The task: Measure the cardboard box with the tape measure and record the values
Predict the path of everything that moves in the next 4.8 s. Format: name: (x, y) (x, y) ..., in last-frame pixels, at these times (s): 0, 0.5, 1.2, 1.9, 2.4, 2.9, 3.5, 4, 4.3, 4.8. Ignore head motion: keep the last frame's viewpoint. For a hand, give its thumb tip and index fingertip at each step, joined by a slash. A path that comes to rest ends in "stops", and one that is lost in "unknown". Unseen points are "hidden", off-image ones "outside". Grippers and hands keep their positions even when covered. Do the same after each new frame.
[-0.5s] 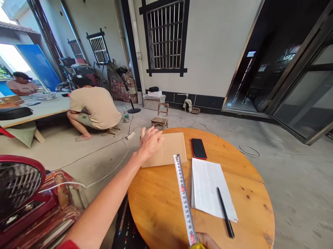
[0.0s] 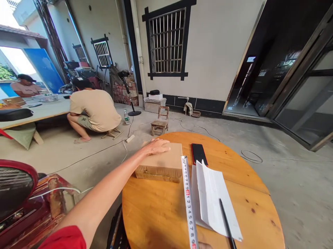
brown cardboard box: (161, 161) (158, 166) (157, 168) (151, 169) (151, 169) (157, 169) (154, 176) (157, 172) stops
yellow tape measure: hidden (160, 226) (158, 217) (160, 208) (162, 202) (157, 159) (157, 164) stops
black pen: (227, 223) (227, 223) (227, 223) (227, 223) (227, 223) (227, 223) (227, 223) (227, 223) (227, 218) (295, 244)
left hand: (170, 149)/(170, 144) (139, 169)/(140, 159) (139, 173)/(139, 162) (119, 170)/(126, 163) (135, 195)/(141, 186) (134, 171)/(134, 163) (128, 182)/(131, 171) (128, 182)/(123, 167) outside/(228, 238) (216, 244)/(222, 234)

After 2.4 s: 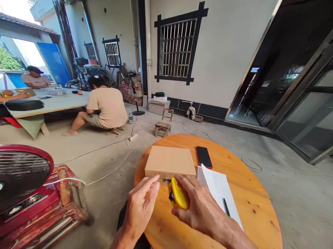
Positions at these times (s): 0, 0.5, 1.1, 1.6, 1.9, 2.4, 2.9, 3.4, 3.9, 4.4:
brown cardboard box: (170, 163) (169, 166) (167, 172) (169, 168) stops
yellow tape measure: (179, 193) (170, 156) (170, 162) stops
black pen: (226, 207) (226, 207) (226, 207) (226, 207) (230, 216) (291, 238) outside (265, 246) (261, 245) (261, 245)
left hand: (157, 185)/(160, 178) (150, 166)/(148, 159) (145, 175)/(146, 166) (146, 175)/(142, 161) (227, 240)/(236, 227) (221, 236)/(227, 229) (230, 236)/(233, 231) (225, 231)/(230, 236) (223, 230)/(230, 235) (223, 230)/(231, 233)
right hand: (179, 209)/(174, 181) (169, 165)/(168, 150) (189, 180)/(188, 170) (231, 203)/(225, 204) (234, 222)/(232, 223) (286, 236)/(278, 222) (262, 233)/(256, 233) (244, 227)/(238, 228) stops

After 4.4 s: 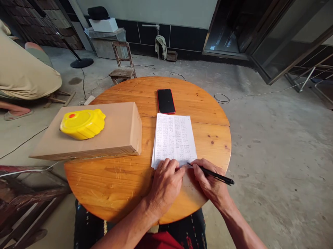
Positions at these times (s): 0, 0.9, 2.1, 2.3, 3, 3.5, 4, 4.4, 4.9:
black pen: (211, 174) (213, 173) (215, 173) stops

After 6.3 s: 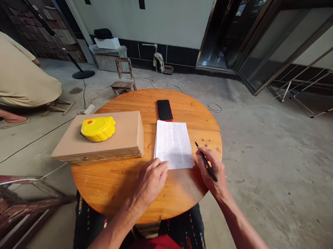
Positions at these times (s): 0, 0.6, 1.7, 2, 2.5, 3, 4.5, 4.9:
black pen: (206, 162) (179, 153) stops
left hand: (165, 167)/(171, 166) (153, 169)/(158, 162) (156, 170)/(159, 168) (157, 171)/(160, 171) (157, 171)/(161, 171) (154, 170)/(158, 175) (148, 184)/(154, 183) (20, 197)/(36, 185)
right hand: (199, 156)/(196, 150) (193, 160)/(189, 154) (193, 172)/(188, 170) (196, 172)/(191, 172) (196, 178)/(191, 171) (197, 177)/(193, 175) (171, 167)/(168, 160) (98, 139)/(92, 116)

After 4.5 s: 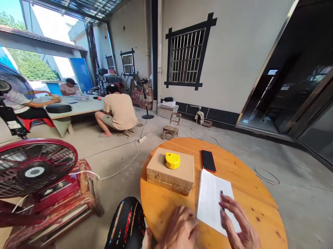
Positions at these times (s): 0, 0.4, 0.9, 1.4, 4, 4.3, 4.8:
brown cardboard box: (171, 171) (171, 171) (170, 169) (170, 169) (173, 176) (176, 177) (176, 177)
yellow tape measure: (173, 160) (172, 160) (200, 160) (201, 170) (223, 195) (196, 168) (206, 170)
left hand: (192, 228)/(198, 231) (139, 185)/(145, 181) (146, 167)/(146, 162) (150, 164)/(151, 160) (145, 171)/(142, 163) (151, 167)/(146, 157) (152, 167)/(152, 157)
right hand: (223, 214)/(220, 207) (170, 167)/(171, 152) (204, 157)/(195, 155) (204, 165)/(199, 163) (215, 190)/(200, 184) (190, 164)/(182, 167) (202, 163)/(191, 166)

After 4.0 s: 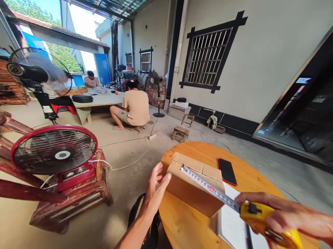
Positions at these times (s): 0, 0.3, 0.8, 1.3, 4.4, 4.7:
yellow tape measure: (268, 223) (228, 182) (240, 186) (255, 198) hidden (236, 230)
left hand: (168, 174)/(162, 164) (172, 170)/(166, 158) (173, 170)/(172, 159) (172, 171)/(172, 160) (177, 177)/(171, 162) (176, 181)/(173, 178)
right hand: (258, 215)/(231, 201) (222, 176)/(209, 177) (236, 178)/(219, 177) (248, 192)/(230, 188) unknown

